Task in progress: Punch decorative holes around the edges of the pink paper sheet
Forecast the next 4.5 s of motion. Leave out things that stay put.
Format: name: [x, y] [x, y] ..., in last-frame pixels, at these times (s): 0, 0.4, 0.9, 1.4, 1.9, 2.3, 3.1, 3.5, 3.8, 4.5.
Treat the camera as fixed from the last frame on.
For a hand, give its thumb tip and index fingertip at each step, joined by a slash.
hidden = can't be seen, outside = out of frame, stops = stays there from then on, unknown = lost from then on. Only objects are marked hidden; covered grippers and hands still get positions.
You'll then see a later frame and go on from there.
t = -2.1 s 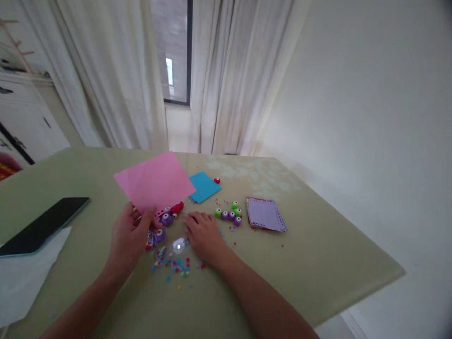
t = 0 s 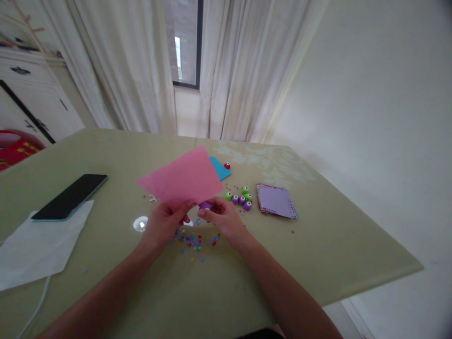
pink paper sheet: [184, 179] [188, 180] [193, 181] [191, 182] [165, 168] [162, 163] [180, 173] [182, 173] [179, 173] [178, 173]
purple craft punch: [205, 205] [206, 203] [204, 206] [203, 207] hidden hidden [221, 193] stops
purple craft punch: [172, 212] [172, 212] [172, 212] [172, 212] [172, 212] [172, 212] [200, 200] [205, 198] [205, 198] [201, 198]
left hand: [195, 202]/[187, 220] [198, 204]/[191, 223] [200, 205]/[193, 226] [201, 206]/[194, 226] [180, 191]/[178, 205] [165, 182]/[168, 195] [183, 194]/[178, 205] [186, 197]/[181, 210] stops
right hand: [197, 212]/[200, 206] [201, 205]/[203, 206] [205, 200]/[203, 210] [204, 200]/[205, 210] [217, 204]/[211, 196] [194, 207]/[193, 195] [192, 204]/[198, 201] [196, 199]/[204, 202] [199, 197]/[201, 198] [195, 204]/[198, 199]

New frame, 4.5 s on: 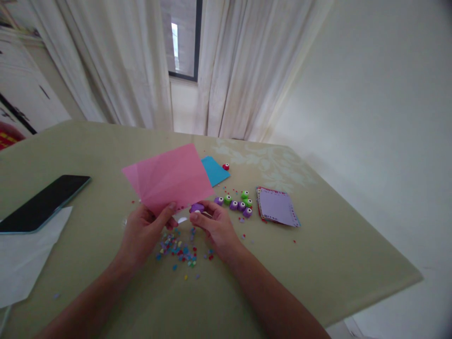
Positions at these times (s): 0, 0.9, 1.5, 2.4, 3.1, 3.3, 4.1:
pink paper sheet: [171, 178] [173, 181] [177, 183] [180, 184] stops
left hand: [177, 205]/[173, 218] [181, 208]/[176, 225] [182, 210]/[176, 226] [185, 211]/[178, 223] [185, 210]/[178, 223] [185, 210]/[179, 222] [185, 211]/[179, 225]
right hand: [190, 215]/[194, 207] [191, 213]/[195, 205] [198, 206]/[198, 206] stops

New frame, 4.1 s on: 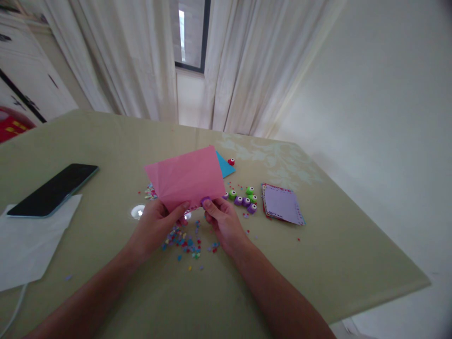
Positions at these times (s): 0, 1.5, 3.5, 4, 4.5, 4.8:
pink paper sheet: [188, 178] [173, 170] [211, 175] [212, 175] [204, 177] [189, 177]
purple craft punch: [206, 201] [214, 205] hidden hidden hidden hidden
black smartphone: [55, 190] [55, 190] [61, 186] [53, 191] [30, 204] [30, 204]
white sheet: [32, 243] [32, 243] [55, 243] [46, 247] [33, 253] [33, 253]
left hand: [191, 205]/[184, 218] [181, 195]/[175, 208] [89, 181]/[50, 183] unknown
right hand: [203, 200]/[205, 206] [213, 209]/[206, 200] [223, 190]/[223, 198] [223, 189]/[224, 198] [217, 191]/[215, 195] [203, 196]/[201, 196]

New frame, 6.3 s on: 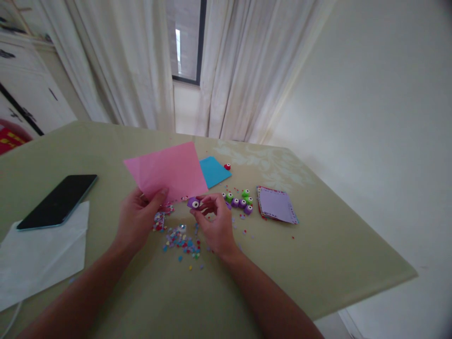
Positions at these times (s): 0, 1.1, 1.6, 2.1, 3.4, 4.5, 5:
pink paper sheet: [168, 173] [168, 175] [174, 177] [178, 184] [175, 177] [182, 181] [183, 183]
purple craft punch: [194, 202] [194, 204] [200, 198] [204, 199] [196, 203] [207, 203] [202, 204]
left hand: [172, 190]/[167, 189] [170, 190]/[166, 190] [178, 193]/[173, 195] [186, 198]/[182, 203] [185, 199]/[182, 207] [190, 202]/[187, 205] [191, 204]/[187, 207]
right hand: [192, 210]/[201, 203] [193, 210]/[200, 203] [197, 204]/[208, 198] [198, 204]/[213, 196] [191, 210]/[208, 198] [198, 202]/[203, 197] [203, 197]/[206, 204]

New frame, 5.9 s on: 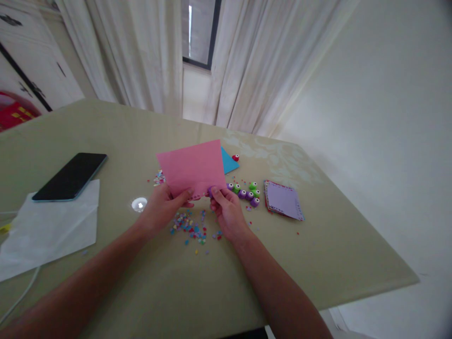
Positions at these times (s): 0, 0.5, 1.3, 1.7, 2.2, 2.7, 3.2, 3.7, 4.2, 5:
pink paper sheet: [193, 169] [180, 160] [160, 147] [163, 149] [167, 152] [174, 157] [181, 161] [181, 161] [181, 161] [187, 164]
red craft punch: hidden hidden [194, 181] [200, 185] [207, 191] [207, 191] [208, 187] [208, 189] [207, 189] [213, 186]
left hand: [200, 191]/[196, 195] [191, 184]/[187, 191] [173, 172]/[171, 175] [175, 172]/[173, 176] [178, 175]/[176, 179] [184, 179]/[180, 181] [188, 182]/[185, 188] [190, 182]/[186, 188] [189, 181]/[185, 188] [193, 185]/[188, 191]
right hand: [211, 188]/[211, 194] [216, 184]/[214, 183] [214, 189]/[211, 181] [198, 195]/[196, 181] [201, 191]/[200, 181] [210, 185]/[208, 181] [207, 187]/[207, 185] [205, 188]/[205, 187] [204, 190]/[204, 187] [213, 184]/[212, 187]

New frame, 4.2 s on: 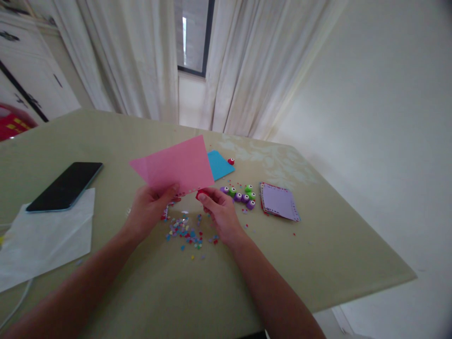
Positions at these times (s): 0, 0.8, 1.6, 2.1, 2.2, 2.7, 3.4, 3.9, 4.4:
pink paper sheet: [175, 167] [181, 170] [185, 173] [186, 176] [183, 175] [158, 157] [159, 156] [170, 163] [174, 169]
red craft punch: [201, 194] [207, 191] [210, 194] [209, 193] [213, 190] [208, 200] hidden hidden hidden
purple craft punch: [181, 186] [181, 186] [181, 186] [181, 186] [181, 186] [181, 186] [189, 199] [212, 192] [213, 193]
left hand: [183, 186]/[180, 193] [187, 191]/[183, 197] [191, 193]/[187, 200] [190, 192]/[188, 199] [188, 190]/[186, 197] [168, 179]/[168, 186] [172, 180]/[171, 182] [181, 184]/[177, 190] [185, 190]/[180, 197]
right hand: [198, 195]/[199, 192] [207, 189]/[207, 191] [208, 189]/[210, 194] [208, 189]/[210, 193] [211, 187]/[214, 188] [206, 202]/[203, 197] [192, 200]/[188, 195] [205, 195]/[212, 189] [204, 196]/[211, 192]

